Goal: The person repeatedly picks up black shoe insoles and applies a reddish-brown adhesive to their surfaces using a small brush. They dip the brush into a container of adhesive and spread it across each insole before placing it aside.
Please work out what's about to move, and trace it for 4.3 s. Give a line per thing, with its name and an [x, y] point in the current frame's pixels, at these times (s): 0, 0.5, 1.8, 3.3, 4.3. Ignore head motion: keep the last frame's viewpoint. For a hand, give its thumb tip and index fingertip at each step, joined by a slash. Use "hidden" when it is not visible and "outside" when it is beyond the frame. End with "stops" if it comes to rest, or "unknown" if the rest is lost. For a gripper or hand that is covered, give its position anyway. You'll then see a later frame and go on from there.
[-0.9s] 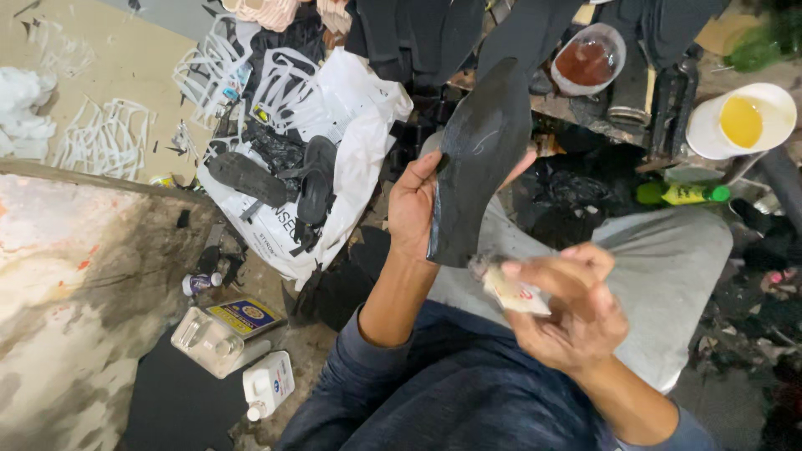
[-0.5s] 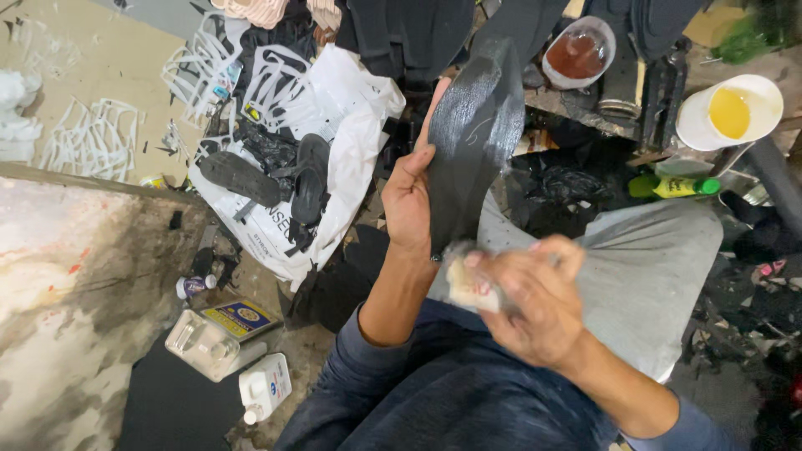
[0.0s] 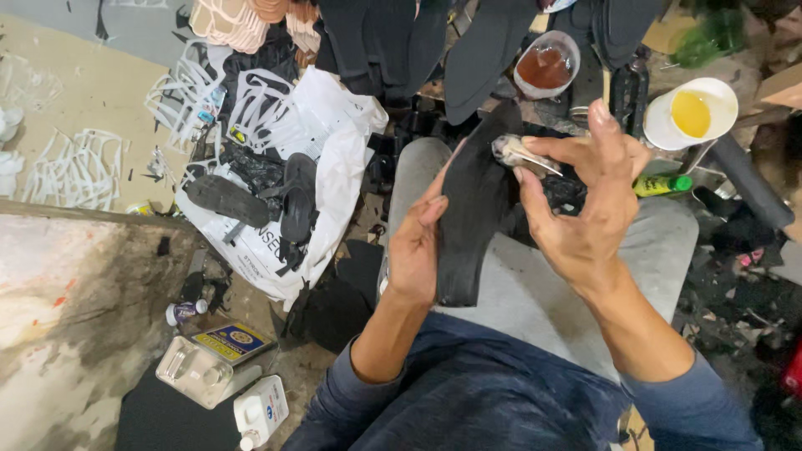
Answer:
small glue brush: [523, 154] [490, 187] [500, 293] [572, 208] [588, 140]
left hand: [435, 198]/[462, 145] [431, 191]/[455, 145] [418, 225]/[440, 156] [407, 33]/[401, 8] [406, 188]/[410, 157]
right hand: [509, 191]/[561, 142] [492, 203]/[542, 143] [490, 299]/[557, 313] [562, 223]/[634, 178] [576, 155]/[646, 103]

